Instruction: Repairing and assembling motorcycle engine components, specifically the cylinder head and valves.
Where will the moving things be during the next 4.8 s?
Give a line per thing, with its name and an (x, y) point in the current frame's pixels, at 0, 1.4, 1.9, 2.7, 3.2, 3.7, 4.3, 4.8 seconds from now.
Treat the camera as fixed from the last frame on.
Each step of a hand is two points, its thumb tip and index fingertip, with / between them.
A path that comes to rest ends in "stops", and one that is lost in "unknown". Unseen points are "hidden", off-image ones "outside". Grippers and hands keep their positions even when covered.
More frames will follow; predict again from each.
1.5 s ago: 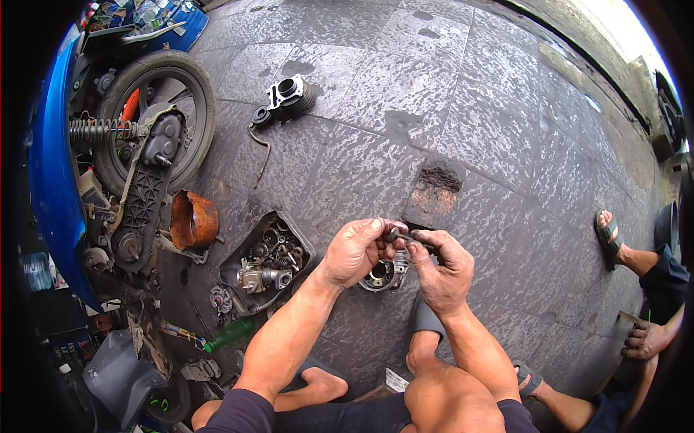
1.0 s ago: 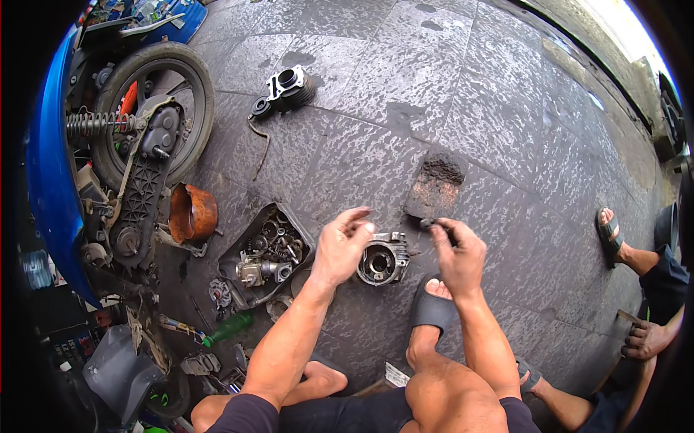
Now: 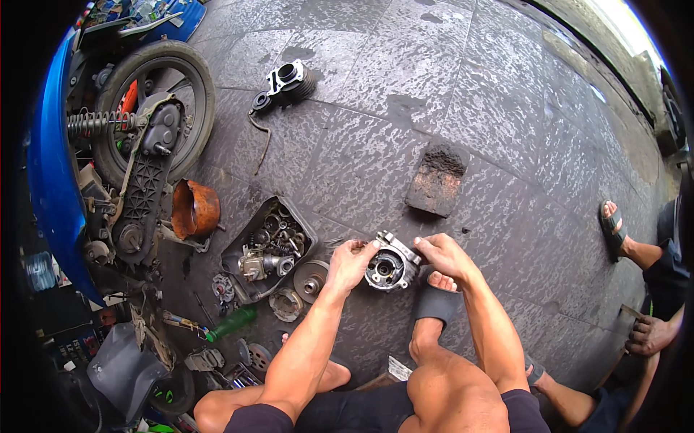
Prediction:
finned metal cylinder head: (390, 263) (390, 265) (389, 265) (389, 266) (385, 277) (382, 284) stops
left hand: (374, 242)/(363, 245) (375, 246)/(365, 251) (372, 247)/(365, 252) (372, 246)/(367, 249) (369, 272)/(361, 257) (371, 295)/(358, 271) stops
right hand: (413, 241)/(415, 249) (411, 252)/(398, 251) (406, 250)/(401, 248) (402, 249)/(398, 250) (406, 259)/(400, 250) (405, 287)/(407, 276) stops

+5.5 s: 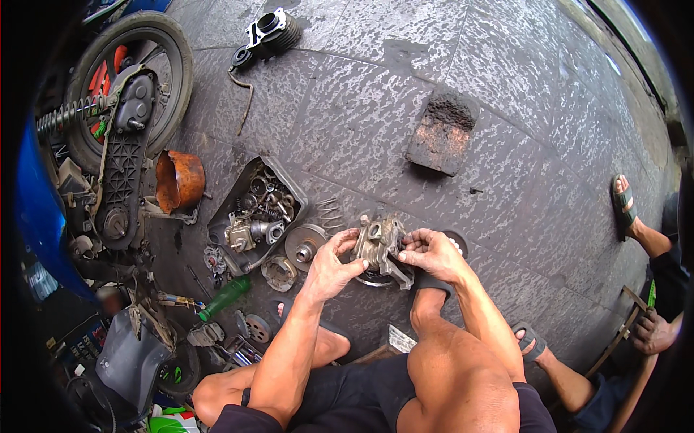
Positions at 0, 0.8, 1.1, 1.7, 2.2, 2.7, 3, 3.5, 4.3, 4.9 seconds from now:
finned metal cylinder head: (381, 250) (381, 251) (382, 249) (382, 246) (385, 249) (392, 228) (390, 234) (383, 219) (362, 230) (362, 230)
left hand: (366, 265)/(358, 233) (366, 264)/(358, 230) (376, 263)/(360, 226) (396, 266)/(359, 224) (397, 276)/(360, 223) (399, 278)/(386, 207) (393, 283)/(380, 213) (359, 251)/(367, 183) (222, 297)/(209, 273) (116, 290)/(110, 284)
right hand: (401, 257)/(405, 242) (399, 264)/(408, 231) (405, 252)/(408, 234) (405, 250)/(410, 242) (418, 252)/(415, 245) (420, 246)/(417, 237) (418, 247)/(415, 240) (410, 247)/(407, 240) (457, 211)/(453, 195) (482, 203)/(466, 164)

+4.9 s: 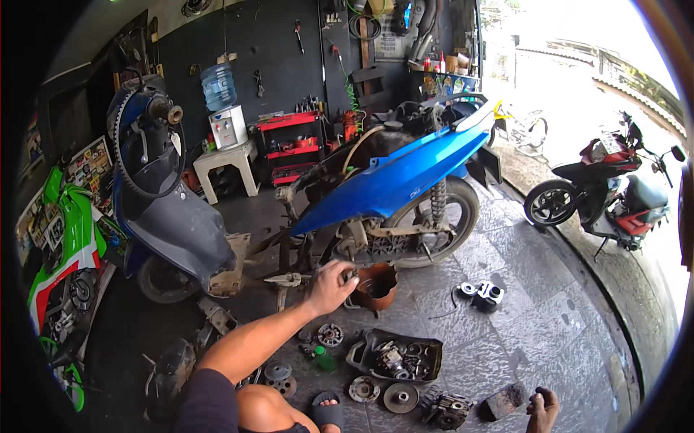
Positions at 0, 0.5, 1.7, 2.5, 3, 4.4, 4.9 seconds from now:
dark grey rag: hidden hidden (415, 361) (453, 372) (403, 311) hidden hidden
left hand: (356, 279)/(351, 267) (433, 124)/(416, 106) (428, 314)/(430, 318) (456, 345)/(459, 346) (391, 286)/(396, 281) (239, 410)/(235, 411) (222, 397)/(217, 398)
right hand: (539, 396)/(537, 390) (495, 431)/(512, 412) (433, 341)/(438, 328) (456, 353)/(455, 347) (434, 367)/(444, 371) (467, 341)/(468, 339) (479, 350)/(481, 349)

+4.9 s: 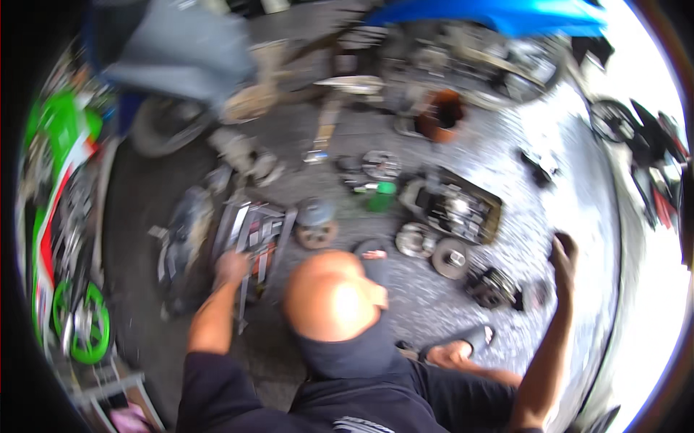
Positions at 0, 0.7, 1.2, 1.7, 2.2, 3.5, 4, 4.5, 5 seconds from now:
finned metal cylinder head: (493, 288) (493, 288) (487, 288) (505, 287) (499, 280) (497, 280) (498, 280) (506, 278) (509, 271)
T-handle socket wrench: hidden (647, 262) (518, 390) (509, 378) (533, 337) (522, 312) (523, 312) (536, 283) (541, 276)
left hand: (244, 255)/(237, 257) (653, 213)/(637, 211) (497, 276)/(493, 268) (496, 291)/(500, 286) (489, 285)/(476, 264) (493, 288)/(479, 273) (493, 287)/(479, 275) (499, 280)/(489, 279) (491, 276)/(493, 279)
right hand: (553, 237)/(551, 235) (661, 245)/(649, 228) (503, 399)/(497, 398) (494, 386)/(489, 384) (519, 358)/(515, 351) (516, 334)/(518, 327) (516, 332)/(518, 327) (518, 293)/(522, 293) (530, 283)/(527, 290)

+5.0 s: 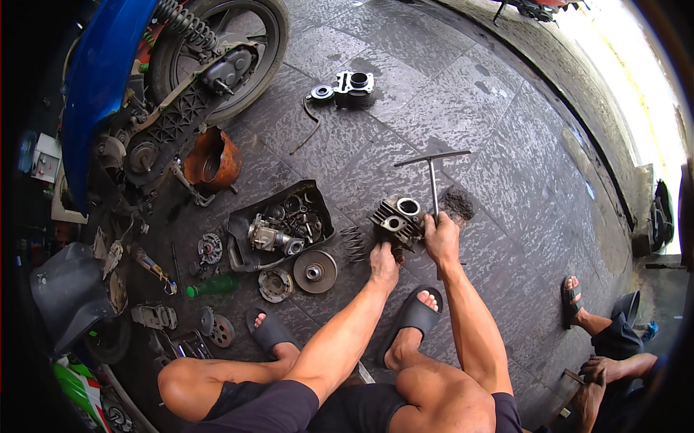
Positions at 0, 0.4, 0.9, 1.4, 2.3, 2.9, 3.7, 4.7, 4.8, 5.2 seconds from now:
finned metal cylinder head: (397, 221) (397, 222) (395, 224) (395, 224) (395, 225) (394, 224) (394, 225) (384, 246) stops
T-handle socket wrench: (435, 195) (437, 195) (435, 192) (435, 193) (434, 193) (434, 192) (432, 192) (416, 239) (415, 241) (432, 252)
left hand: (386, 239)/(393, 237) (386, 239)/(382, 239) (387, 245)/(383, 242) (384, 241)/(394, 244) (382, 240)/(396, 245) (382, 242)/(393, 246) (380, 238)/(395, 246) (365, 254)/(367, 266) (365, 255)/(366, 264) (370, 252)/(368, 262)
right hand: (426, 215)/(431, 222) (428, 216)/(431, 222) (425, 214)/(430, 221) (426, 213)/(430, 220) (425, 215)/(429, 223) (424, 216)/(429, 225) (425, 216)/(429, 222) (404, 265)/(406, 269) (402, 268)/(406, 271) (428, 280)/(425, 279)

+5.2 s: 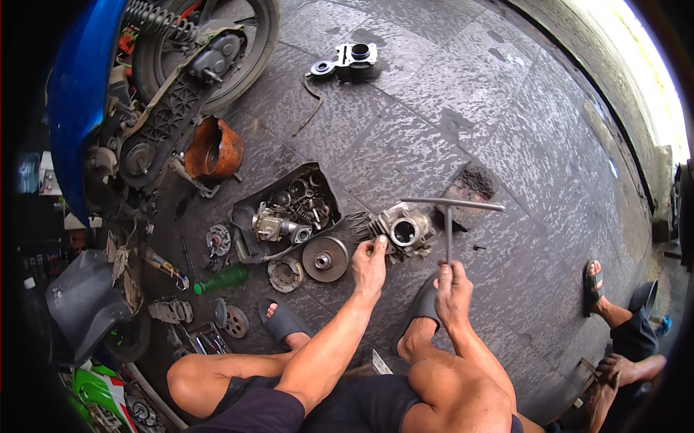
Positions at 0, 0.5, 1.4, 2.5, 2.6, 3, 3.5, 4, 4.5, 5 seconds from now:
finned metal cylinder head: (401, 231) (419, 213) (419, 212) (419, 211) (417, 212) (418, 213) (419, 214) (421, 214) (418, 215) (424, 212)
T-handle socket wrench: (449, 236) (497, 255) (513, 290) stops
silver carburetor: (279, 225) (279, 225) (279, 225) (279, 225) (279, 225) (279, 225) (277, 224) (239, 206) (244, 219) (270, 222)
left hand: (382, 237)/(381, 246) (410, 209)/(398, 227) (410, 210)/(396, 231) (360, 268)/(354, 276) (337, 253)/(333, 261) (247, 227)/(242, 232) (281, 231)/(253, 214) (226, 203)/(225, 203) (227, 220)/(229, 222) (261, 220)/(239, 217)
right hand: (445, 267)/(442, 266) (490, 276)/(480, 278) (509, 289)/(514, 289) (453, 214)/(457, 220) (453, 216)/(458, 222) (455, 224)/(458, 228) (455, 224)/(459, 229) (456, 222)/(459, 229) (448, 231)/(454, 222) (457, 219)/(460, 211)

